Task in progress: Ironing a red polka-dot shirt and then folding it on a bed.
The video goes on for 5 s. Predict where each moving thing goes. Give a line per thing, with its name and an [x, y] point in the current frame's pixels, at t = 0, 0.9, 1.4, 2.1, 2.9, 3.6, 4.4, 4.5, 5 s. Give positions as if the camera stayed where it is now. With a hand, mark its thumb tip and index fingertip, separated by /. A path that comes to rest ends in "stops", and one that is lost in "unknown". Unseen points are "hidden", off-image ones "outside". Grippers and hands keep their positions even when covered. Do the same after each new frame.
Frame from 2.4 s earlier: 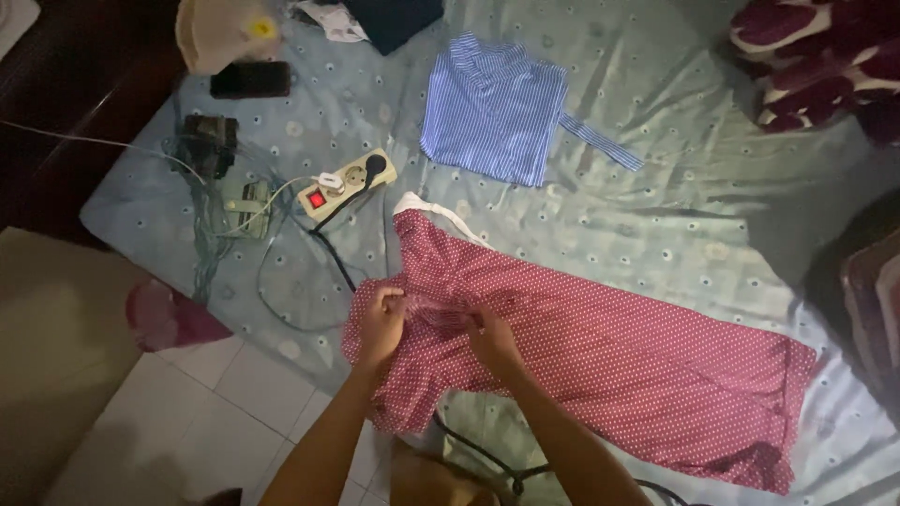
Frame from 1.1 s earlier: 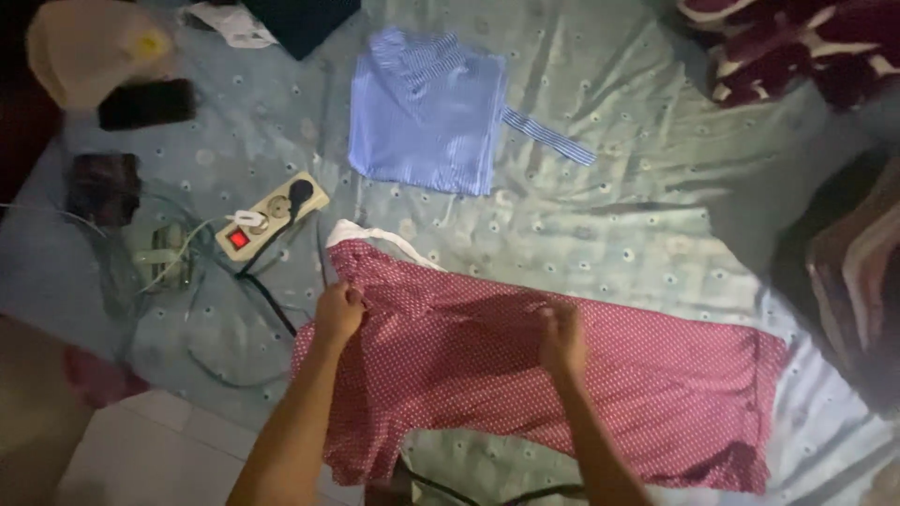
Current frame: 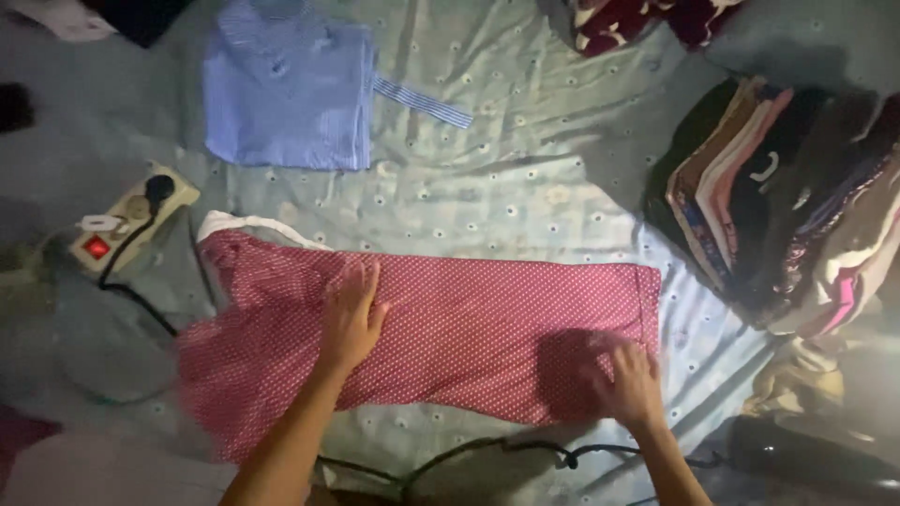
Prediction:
red polka-dot shirt: [429, 335] [445, 330] [446, 326] [441, 309] [441, 303] [439, 296] [447, 286] stops
left hand: [389, 306]/[369, 263] [297, 410]/[282, 356] [230, 382]/[223, 385] [228, 296]/[212, 294] [221, 273]/[199, 283] [320, 244]/[313, 225] [325, 232]/[320, 228] [347, 234]/[340, 228] [392, 234]/[388, 227]
right hand: [593, 370]/[611, 340] [614, 402]/[614, 385] [631, 407]/[638, 410] [655, 349]/[664, 361] [652, 337]/[663, 337] [634, 266]/[639, 251] [617, 249]/[623, 240] [614, 246]/[621, 235] [614, 243]/[629, 227]

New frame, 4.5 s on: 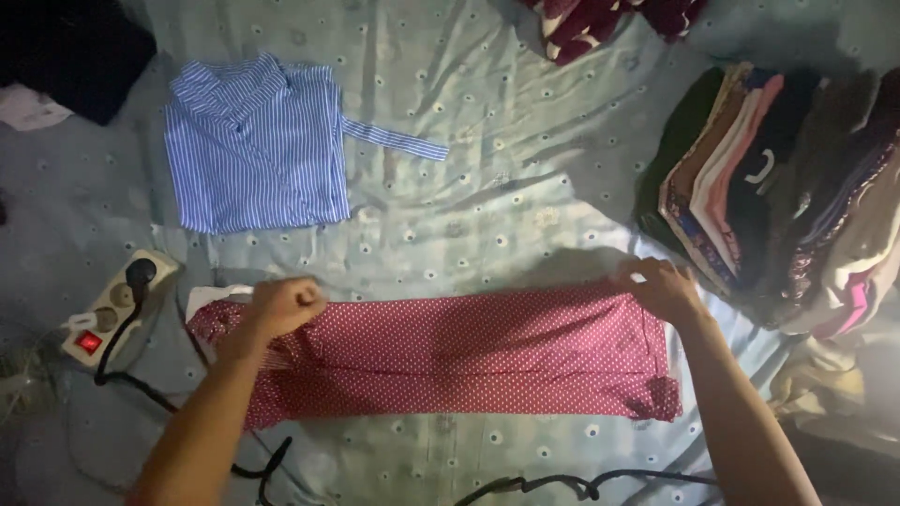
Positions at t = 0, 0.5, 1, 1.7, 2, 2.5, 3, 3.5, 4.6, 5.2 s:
red polka-dot shirt: [439, 354] [434, 361] [432, 361] [427, 373] [431, 367] [426, 369] [434, 374] [429, 368] [426, 373] [413, 380]
left hand: [325, 308]/[317, 301] [372, 306]/[366, 298] [395, 361]/[397, 315] [404, 359]/[382, 311] [390, 400]/[393, 373] [356, 390]/[346, 388] [371, 399]/[322, 376] [361, 414]/[307, 372] [198, 388]/[196, 375] [191, 414]/[163, 417]
right hand: [614, 293]/[620, 278] [613, 292]/[627, 272] [627, 365]/[609, 330] [604, 343]/[627, 305] [578, 406]/[581, 381] [637, 398]/[640, 388] [565, 400]/[592, 370] [621, 403]/[661, 362] [270, 385]/[279, 350] [255, 425]/[264, 400]

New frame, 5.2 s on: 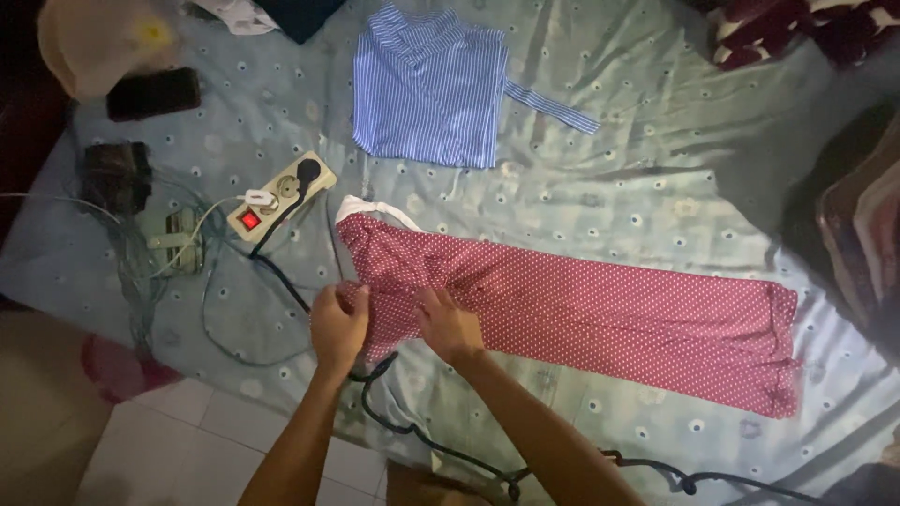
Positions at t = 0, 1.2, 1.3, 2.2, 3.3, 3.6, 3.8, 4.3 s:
red polka-dot shirt: [551, 308] [554, 307] [557, 306] [544, 298] [536, 293] [537, 289] stops
left hand: [365, 293]/[341, 292] [350, 265]/[343, 263] [367, 249]/[364, 241] [440, 248]/[437, 230] [434, 225]/[430, 221] [436, 219]/[431, 214] [444, 219]/[443, 212] [467, 219]/[464, 215]
right hand: [415, 313]/[420, 297] [443, 270]/[451, 262] [452, 255]/[457, 247] [744, 285]/[765, 280] [774, 274]/[787, 284] [783, 271]/[792, 282] [786, 266]/[802, 278] [756, 262]/[753, 257]

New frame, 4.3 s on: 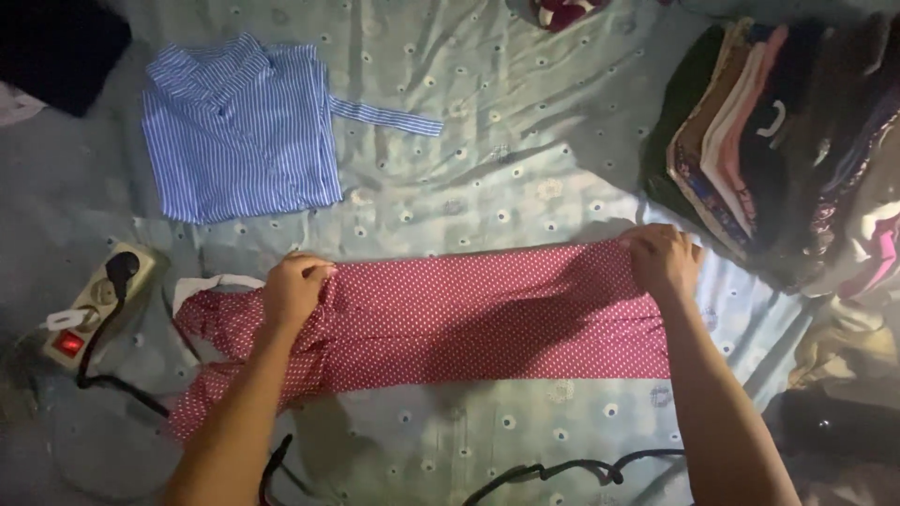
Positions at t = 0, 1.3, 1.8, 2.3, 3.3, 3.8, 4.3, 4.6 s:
red polka-dot shirt: [425, 319] [436, 307] [444, 309] [449, 307] [450, 318] [446, 314] [434, 311] [441, 313]
left hand: [330, 268]/[328, 263] [485, 250]/[472, 231] [538, 241]/[532, 235] [589, 272]/[582, 232] [388, 274]/[358, 253] [250, 284]/[244, 278] [208, 275]/[199, 259] [245, 300]/[236, 276]
right hand: [629, 244]/[626, 239] [612, 240]/[615, 222] [665, 236]/[682, 218] [629, 257]/[660, 226] [459, 265]/[494, 228] [329, 273]/[333, 259] [303, 284]/[316, 264] [307, 277]/[312, 258]

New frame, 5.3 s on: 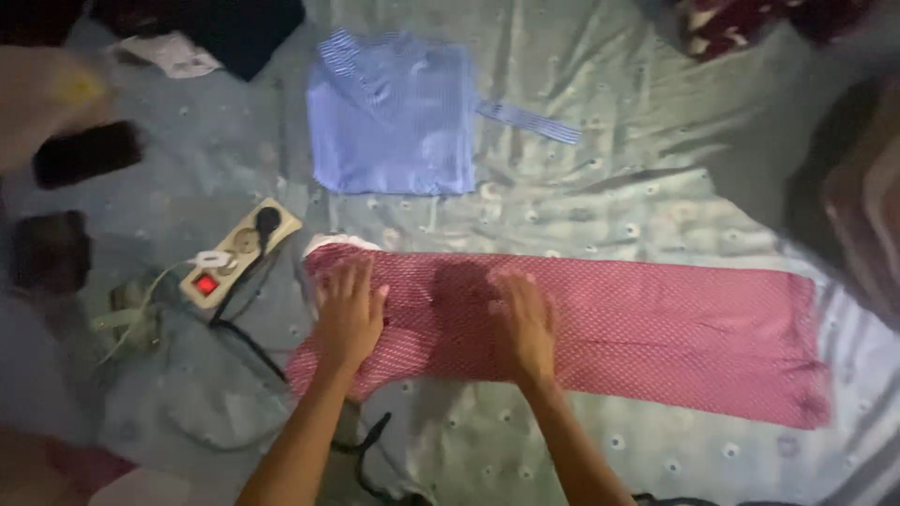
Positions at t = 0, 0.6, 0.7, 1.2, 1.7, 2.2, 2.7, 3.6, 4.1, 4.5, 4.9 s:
red polka-dot shirt: [557, 326] [528, 318] [529, 311] [517, 313] [474, 314] [468, 317] [467, 313] [474, 317] [463, 313] [450, 313] [401, 313]
left hand: [394, 292]/[380, 259] [712, 354]/[713, 305] [711, 357]/[712, 307] [668, 324]/[655, 297] [492, 288]/[495, 282] [506, 314]/[497, 307] [529, 276]/[504, 272] [601, 282]/[590, 251] [629, 296]/[618, 256] [621, 288]/[601, 274] [460, 241]/[460, 243]
right hand: [499, 308]/[509, 277] [811, 333]/[844, 354] [818, 327]/[844, 349] [769, 309]/[752, 304] [515, 316]/[523, 302] [533, 373]/[555, 333] [509, 355]/[534, 351] [597, 330]/[637, 312] [603, 330]/[640, 306] [604, 352]/[611, 355] [431, 336]/[442, 329]

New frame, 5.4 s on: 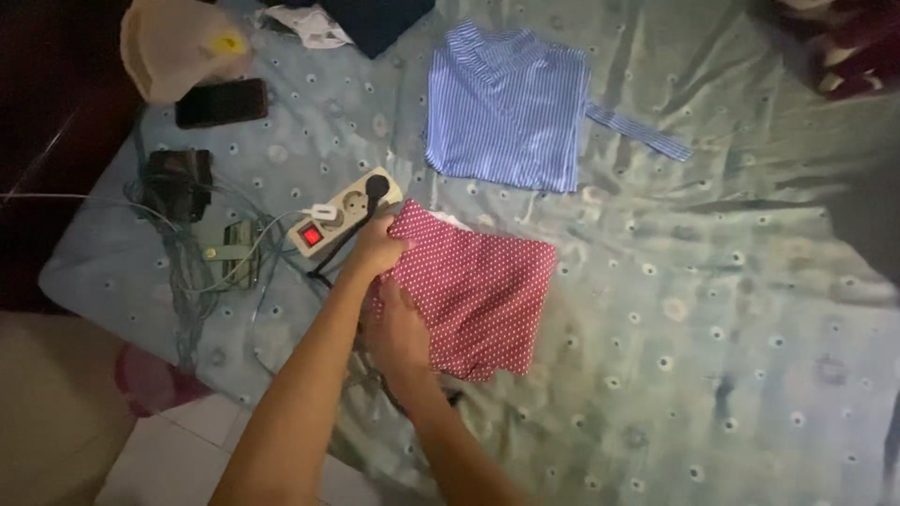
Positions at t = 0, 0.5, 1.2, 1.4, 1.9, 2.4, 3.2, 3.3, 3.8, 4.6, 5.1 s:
red polka-dot shirt: [461, 292] [471, 296] [455, 295] [456, 297] [630, 289] [693, 338] [666, 368] [679, 371] [679, 367] [687, 377] [698, 383]
left hand: [417, 244]/[402, 224] [450, 238]/[438, 202] [510, 300]/[511, 251] [514, 290]/[514, 249] [625, 251]/[632, 225] [607, 371]/[639, 352] [611, 295]/[590, 280] [619, 285]/[602, 272] [714, 336]/[711, 293] [747, 356]/[728, 349] [747, 360]/[730, 351]
right hand: [377, 302]/[386, 289] [512, 353]/[532, 353] [488, 330]/[487, 326] [493, 332]/[488, 327] [695, 307]/[691, 277] [736, 402]/[729, 377] [782, 339]/[774, 337] [803, 335]/[793, 330] [763, 397]/[751, 385] [771, 420]/[791, 409] [771, 386]/[772, 375]

